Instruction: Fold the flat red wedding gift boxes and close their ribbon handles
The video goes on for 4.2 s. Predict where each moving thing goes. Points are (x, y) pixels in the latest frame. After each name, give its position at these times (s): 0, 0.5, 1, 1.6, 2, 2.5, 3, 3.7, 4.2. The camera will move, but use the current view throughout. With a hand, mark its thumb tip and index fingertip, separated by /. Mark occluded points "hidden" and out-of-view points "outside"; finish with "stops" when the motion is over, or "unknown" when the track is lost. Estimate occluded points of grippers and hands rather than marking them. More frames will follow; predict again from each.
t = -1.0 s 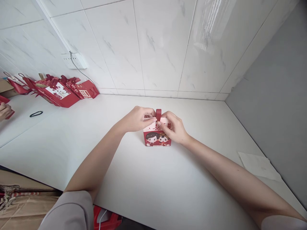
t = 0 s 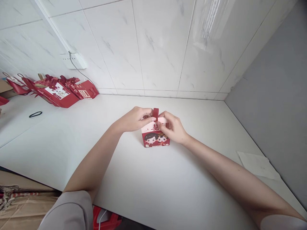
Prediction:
left hand: (155, 119)/(152, 123) (156, 123)/(154, 123) (156, 122)/(154, 123) (156, 120)/(159, 119) (156, 120)/(160, 118) (157, 120)/(162, 117) (158, 113)/(155, 117) (157, 117)/(154, 121) (157, 116)/(157, 119)
right hand: (158, 123)/(160, 123) (158, 124)/(160, 124) (158, 124)/(158, 121) (161, 120)/(155, 117) (162, 120)/(155, 117) (163, 119)/(158, 116) (162, 115)/(161, 117) (162, 117)/(161, 117) (161, 118)/(160, 117)

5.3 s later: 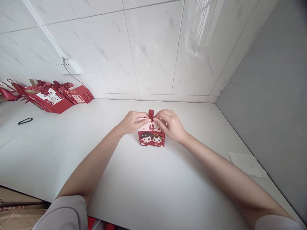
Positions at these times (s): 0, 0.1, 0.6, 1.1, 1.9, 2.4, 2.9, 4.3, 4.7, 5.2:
left hand: (151, 120)/(148, 125) (149, 121)/(147, 125) (150, 124)/(152, 123) (152, 124)/(153, 124) (150, 123)/(152, 124) (155, 124)/(154, 122) (156, 124)/(154, 123) (155, 128)/(153, 127) (155, 123)/(153, 120) (154, 117)/(151, 124)
right hand: (155, 119)/(155, 122) (154, 120)/(154, 122) (151, 123)/(154, 123) (154, 119)/(155, 124) (157, 121)/(155, 125) (158, 116)/(158, 120) (158, 116)/(157, 120) (162, 123)/(150, 120) (160, 118)/(158, 118) (157, 118)/(158, 120)

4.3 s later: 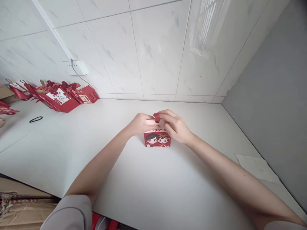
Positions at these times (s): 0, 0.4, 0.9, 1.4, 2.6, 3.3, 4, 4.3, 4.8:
red gift box with cartoon wedding couple: (157, 135) (157, 136) (158, 135) (157, 135) (156, 119) (156, 128) (157, 124) (155, 125) (154, 121)
left hand: (161, 128)/(158, 126) (161, 123)/(158, 120) (160, 117)/(156, 123) (158, 115)/(156, 120) (148, 116)/(153, 115) (150, 122)/(154, 121) (126, 120)/(107, 109) (110, 124)/(97, 122) (146, 130)/(138, 117)
right hand: (167, 123)/(155, 120) (166, 118)/(163, 117) (162, 118)/(163, 120) (158, 124)/(158, 122) (164, 121)/(160, 116) (166, 120)/(160, 124) (164, 124)/(162, 122) (162, 125)/(161, 123) (160, 126)/(159, 120)

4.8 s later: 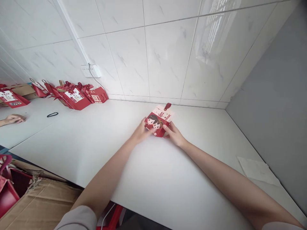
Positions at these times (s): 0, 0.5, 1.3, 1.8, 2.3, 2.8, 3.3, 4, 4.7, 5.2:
red gift box with cartoon wedding couple: (159, 120) (146, 119) (150, 123) (152, 126) (152, 126) (153, 126) (156, 120) (153, 120) (160, 130) (161, 130)
left hand: (152, 128)/(145, 116) (143, 117)/(147, 115) (139, 118)/(154, 117) (145, 122)/(158, 122) (146, 122)/(158, 123) (145, 121)/(159, 123) (142, 121)/(165, 122) (156, 130)/(161, 122) (158, 141)/(156, 119) unknown
right hand: (165, 124)/(164, 119) (163, 127)/(162, 117) (168, 124)/(167, 112) (154, 136)/(156, 127) (155, 136)/(156, 127) (156, 136)/(157, 119) (159, 132)/(166, 118) (159, 135)/(165, 119) (158, 137)/(163, 116) (160, 139)/(163, 117)

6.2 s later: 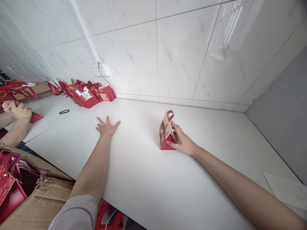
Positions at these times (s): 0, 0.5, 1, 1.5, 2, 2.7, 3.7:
red gift box with cartoon wedding couple: (167, 134) (168, 134) (168, 134) (168, 134) (168, 135) (168, 134) (171, 143)
red gift box with white floral panel: (35, 117) (35, 117) (35, 117) (94, 113) (96, 113) (146, 117) (152, 118)
left hand: (120, 122)/(107, 118) (120, 122)/(110, 120) (120, 122)/(114, 120) (105, 118)/(82, 117) (106, 121)/(91, 118) (141, 122)/(140, 116) (130, 117)/(122, 107)
right hand: (168, 143)/(172, 120) (168, 143)/(171, 120) (168, 143)/(171, 120) (168, 143)/(171, 120) (168, 143)/(171, 120) (168, 142)/(171, 119) (177, 136)/(171, 136)

